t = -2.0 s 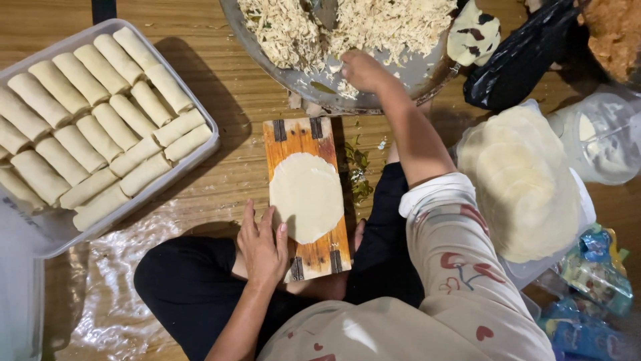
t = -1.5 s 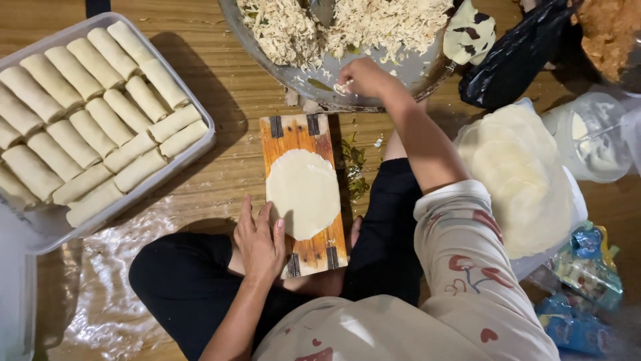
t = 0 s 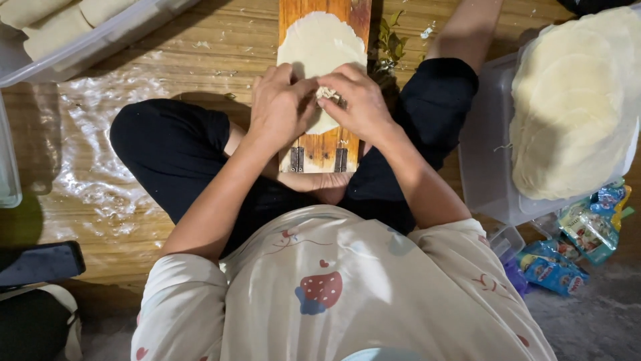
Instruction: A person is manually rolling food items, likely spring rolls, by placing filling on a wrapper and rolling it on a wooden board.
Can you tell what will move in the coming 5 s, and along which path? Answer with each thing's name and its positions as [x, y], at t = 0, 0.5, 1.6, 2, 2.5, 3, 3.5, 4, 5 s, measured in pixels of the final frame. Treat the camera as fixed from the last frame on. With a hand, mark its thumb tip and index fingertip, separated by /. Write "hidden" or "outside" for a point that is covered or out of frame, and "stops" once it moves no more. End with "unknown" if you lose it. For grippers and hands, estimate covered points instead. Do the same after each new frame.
thin pale wrapper / spring roll: [320, 68] [320, 68] [320, 64] [318, 62] [321, 58] [322, 55] [321, 56] [319, 55] [303, 49]
hinged wooden board: [322, 73] [322, 73] [322, 73] [322, 73] [322, 73] [322, 73] [322, 73] [322, 73] [315, 60]
left hand: [316, 98]/[316, 83] [291, 103]/[299, 86] [316, 123]/[307, 118] [313, 128]/[316, 132] [317, 121]/[309, 105] [314, 85]/[304, 83] [345, 137]/[336, 90] [344, 138]/[335, 91] [317, 106]/[330, 74]
right hand: [325, 100]/[319, 82] [344, 114]/[341, 107] [327, 127]/[334, 114] [332, 118]/[333, 115] [338, 109]/[337, 105] [336, 88]/[338, 79] [336, 88]/[338, 81] [339, 77]/[322, 82] [321, 142]/[345, 106]

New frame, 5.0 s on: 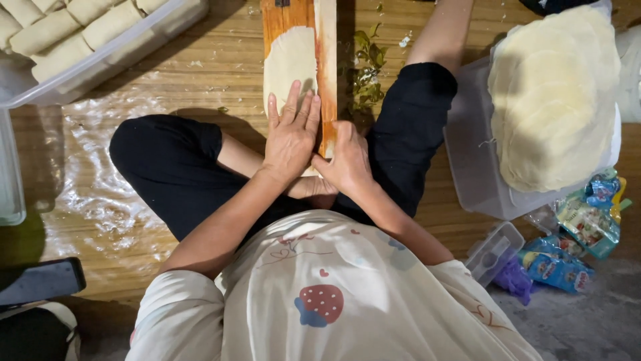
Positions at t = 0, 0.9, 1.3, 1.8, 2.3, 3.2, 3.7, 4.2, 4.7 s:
thin pale wrapper / spring roll: [291, 73] [293, 75] [291, 72] [295, 76] [297, 75] [307, 79] [312, 75] [313, 75] [318, 63]
left hand: [307, 125]/[317, 94] [294, 120]/[247, 86] [265, 106]/[259, 106] [295, 116]/[288, 105] [300, 115]/[287, 99] [300, 124]/[303, 113] [296, 97]/[311, 72] [307, 99]/[312, 69] [318, 97]/[313, 65]
right hand: [313, 157]/[334, 123] [311, 122]/[311, 113] [276, 114]/[276, 113] [286, 77]/[289, 54] [291, 76]/[290, 66] [320, 123]/[320, 112] [335, 93]/[324, 84] [335, 101]/[328, 90] [330, 93]/[331, 62]

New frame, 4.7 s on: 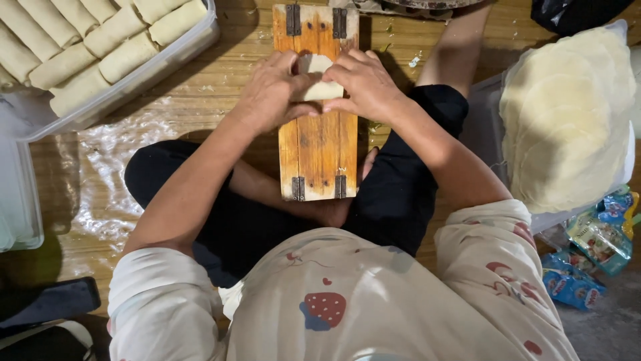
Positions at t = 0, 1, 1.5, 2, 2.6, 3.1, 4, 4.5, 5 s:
thin pale wrapper / spring roll: [317, 81] [315, 53] [309, 82] [308, 79] [260, 82] outside hidden hidden hidden
thin pale wrapper: [565, 114] [565, 114] [565, 114] [565, 114] [565, 114] [565, 114] [565, 114] [565, 114] [580, 124]
left hand: [317, 113]/[312, 84] [302, 58]/[304, 35] [312, 103]/[299, 48] [302, 81]/[302, 41] [253, 83]/[245, 79] outside [114, 20]/[96, 26] [238, 92]/[236, 67] [305, 97]/[308, 76]
right hand: [329, 109]/[329, 81] [326, 65]/[320, 48] [304, 109]/[319, 56] [313, 91]/[309, 72] [278, 105]/[276, 82] [297, 126]/[294, 104] [443, 135]/[447, 127] [600, 126]/[604, 118] [583, 133]/[600, 121]

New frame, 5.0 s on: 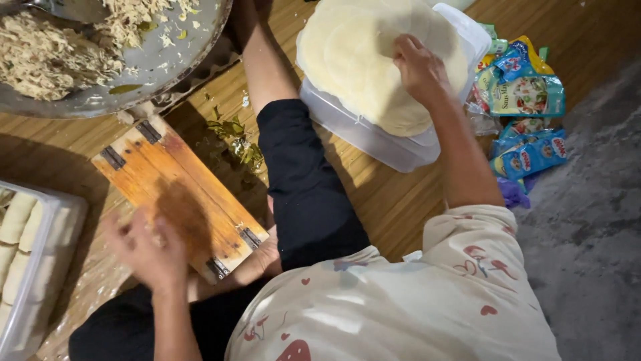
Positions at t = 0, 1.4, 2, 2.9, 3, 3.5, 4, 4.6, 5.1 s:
thin pale wrapper: [389, 58] [331, 201] [216, 227] [163, 221] [149, 202] [118, 152] [148, 172] [163, 183] [168, 188]
left hand: [157, 219]/[145, 205] [346, 154]/[339, 178] [160, 279]/[188, 249] [103, 249]/[105, 242] [97, 230]/[100, 225] [85, 189]/[85, 173] [159, 208]/[141, 199] [211, 226]/[164, 215] [149, 223]/[123, 214]
right hand: [397, 63]/[398, 47] [360, 180]/[346, 159] [222, 191]/[227, 189] [154, 214]/[166, 208] [170, 189]/[160, 190] [157, 135]/[142, 133] [180, 198]/[169, 180] [200, 192]/[186, 186] outside

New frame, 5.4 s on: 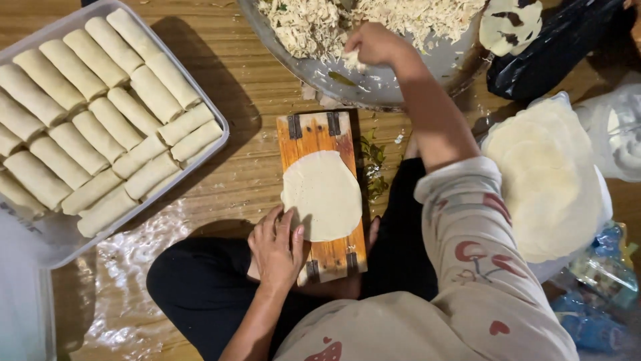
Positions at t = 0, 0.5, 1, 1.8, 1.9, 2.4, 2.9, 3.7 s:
clump of shredded filling: [353, 60] [358, 68] [363, 66] [312, 224] [312, 223] [314, 222] [314, 226] [322, 217]
left hand: [302, 228]/[291, 211] [301, 234]/[290, 218] [301, 239]/[288, 223] [289, 244]/[288, 240] [303, 237]/[299, 233] [303, 237]/[301, 233] [304, 234]/[301, 231] [304, 228]/[306, 225]
right hand: [372, 54]/[346, 55] [357, 78]/[346, 66] [360, 69]/[352, 64] [323, 234]/[312, 221] [321, 230]/[318, 220] [330, 229]/[331, 228] [325, 232]/[324, 223] [351, 137]/[345, 131]

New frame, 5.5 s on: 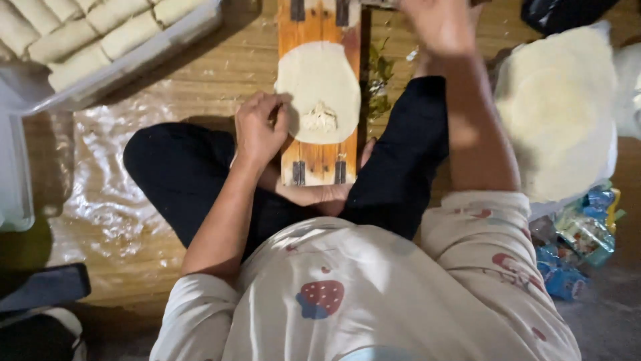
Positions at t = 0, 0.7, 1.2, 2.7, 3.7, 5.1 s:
left hand: [286, 109]/[288, 105] [308, 134]/[306, 128] [304, 128]/[304, 114] [305, 142]/[301, 112] [312, 143]/[307, 134] [333, 153]/[329, 114]

